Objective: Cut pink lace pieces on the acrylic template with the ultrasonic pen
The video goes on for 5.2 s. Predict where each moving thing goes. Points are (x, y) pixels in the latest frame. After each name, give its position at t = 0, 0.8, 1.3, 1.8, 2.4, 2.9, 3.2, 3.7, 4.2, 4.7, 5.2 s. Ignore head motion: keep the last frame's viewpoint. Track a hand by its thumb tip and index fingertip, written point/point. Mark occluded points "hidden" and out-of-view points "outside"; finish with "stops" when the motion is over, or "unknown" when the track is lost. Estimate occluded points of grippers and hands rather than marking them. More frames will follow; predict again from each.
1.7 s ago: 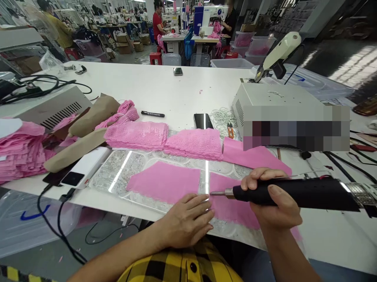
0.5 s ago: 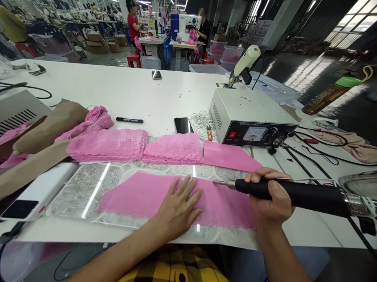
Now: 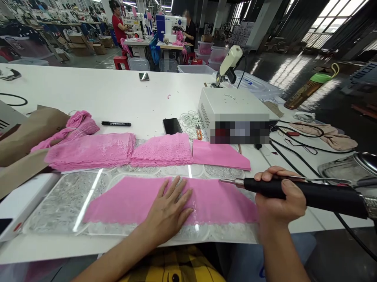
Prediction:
black ultrasonic pen: (309, 196) (329, 202) (327, 203) (319, 201) (318, 199) (317, 199) (316, 199) (315, 198) (306, 192) (298, 190) (337, 204)
left hand: (190, 206)/(192, 191) (216, 211)/(217, 195) (234, 215)/(232, 193) (234, 216)/(232, 193) (235, 216)/(233, 193) (235, 216)/(233, 193) (236, 218)/(233, 196) stops
right hand: (283, 184)/(280, 176) (306, 191)/(300, 182) (311, 196)/(308, 186) (301, 194)/(299, 185) (301, 194)/(298, 184) (294, 192)/(294, 183) (293, 193)/(293, 184) (290, 191)/(291, 183) (284, 185)/(281, 177) (271, 181)/(271, 175) (306, 193)/(303, 185)

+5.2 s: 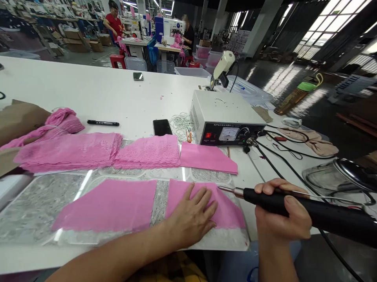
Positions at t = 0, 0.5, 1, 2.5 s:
black ultrasonic pen: (312, 213) (322, 224) (322, 222) (374, 264)
right hand: (284, 201)/(282, 192) (293, 210)/(290, 200) (289, 206)/(289, 200) (334, 240)/(328, 229)

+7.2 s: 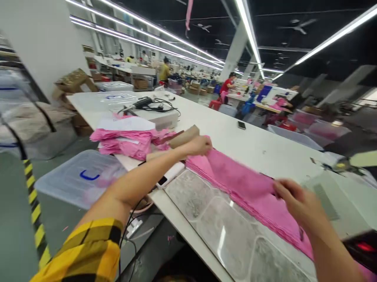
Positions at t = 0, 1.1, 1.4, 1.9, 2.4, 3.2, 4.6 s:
layered pink lace panel: (240, 177) (217, 154) (212, 165) hidden hidden hidden hidden
sheer pink lace piece: hidden hidden hidden (258, 198) (262, 197) (235, 228) (239, 227)
left hand: (214, 146)/(213, 144) (203, 142)/(203, 137) (197, 157)/(197, 158) (243, 191)/(244, 185) (244, 189)/(244, 182) (205, 206)/(199, 208) unknown

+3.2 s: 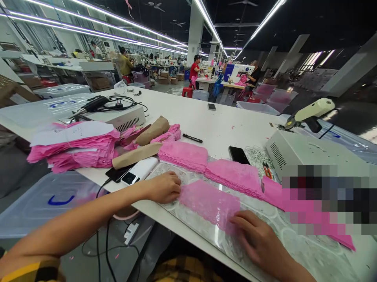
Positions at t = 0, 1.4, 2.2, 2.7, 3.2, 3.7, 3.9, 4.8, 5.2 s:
sheer pink lace piece: hidden (233, 173) (236, 171) (246, 159) (304, 220) (290, 242) stops
right hand: (242, 224)/(229, 218) (217, 169)/(214, 170) (214, 163)/(216, 164) (251, 151)/(251, 153) unknown

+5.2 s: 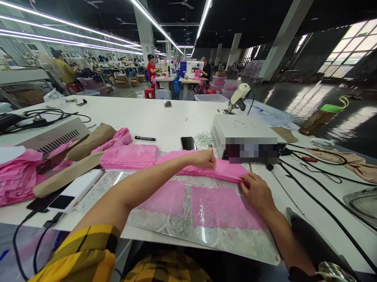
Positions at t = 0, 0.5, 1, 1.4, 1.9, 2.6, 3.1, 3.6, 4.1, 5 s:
plain pink fabric piece: (225, 171) (224, 207) (226, 209) (226, 209) (225, 209) (228, 210) (225, 209) stops
plain pink fabric piece: hidden hidden hidden hidden hidden (227, 208) (223, 208) (222, 206) (223, 207) (179, 201)
left hand: (216, 170)/(214, 169) (204, 212)/(202, 216) (203, 216)/(203, 220) (197, 229)/(196, 229) (198, 227)/(196, 225) (241, 224)/(237, 216) (253, 221)/(250, 222) (249, 216)/(253, 225) (251, 212)/(254, 219) (155, 181)/(153, 186)
right hand: (242, 181)/(239, 180) (252, 222)/(242, 217) (257, 228)/(246, 221) (258, 228)/(247, 221) (256, 228)/(248, 220) (261, 224)/(261, 217) (263, 225)/(264, 215) (263, 224)/(264, 216) (267, 226)/(263, 220) (201, 203)/(203, 197)

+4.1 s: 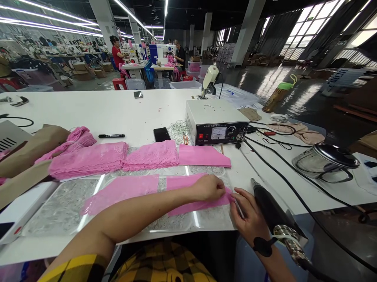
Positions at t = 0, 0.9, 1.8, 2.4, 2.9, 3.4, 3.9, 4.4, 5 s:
plain pink fabric piece: (196, 193) (145, 200) (127, 198) (119, 200) (118, 199) (119, 200) (119, 201) (120, 199) (123, 191)
left hand: (220, 192)/(222, 197) (113, 184)/(116, 190) (95, 207)/(98, 216) (85, 205)/(90, 210) (91, 213)/(94, 219) (88, 213)/(91, 218) (98, 213)/(107, 204) (123, 203)/(135, 197) (187, 205)/(198, 192)
right hand: (232, 201)/(229, 196) (173, 194)/(176, 188) (158, 178)/(164, 180) (146, 178)/(155, 177) (147, 208)/(146, 209) (151, 204)/(153, 210) (152, 210)/(152, 215) (179, 193)/(179, 195) (235, 197)/(229, 190)

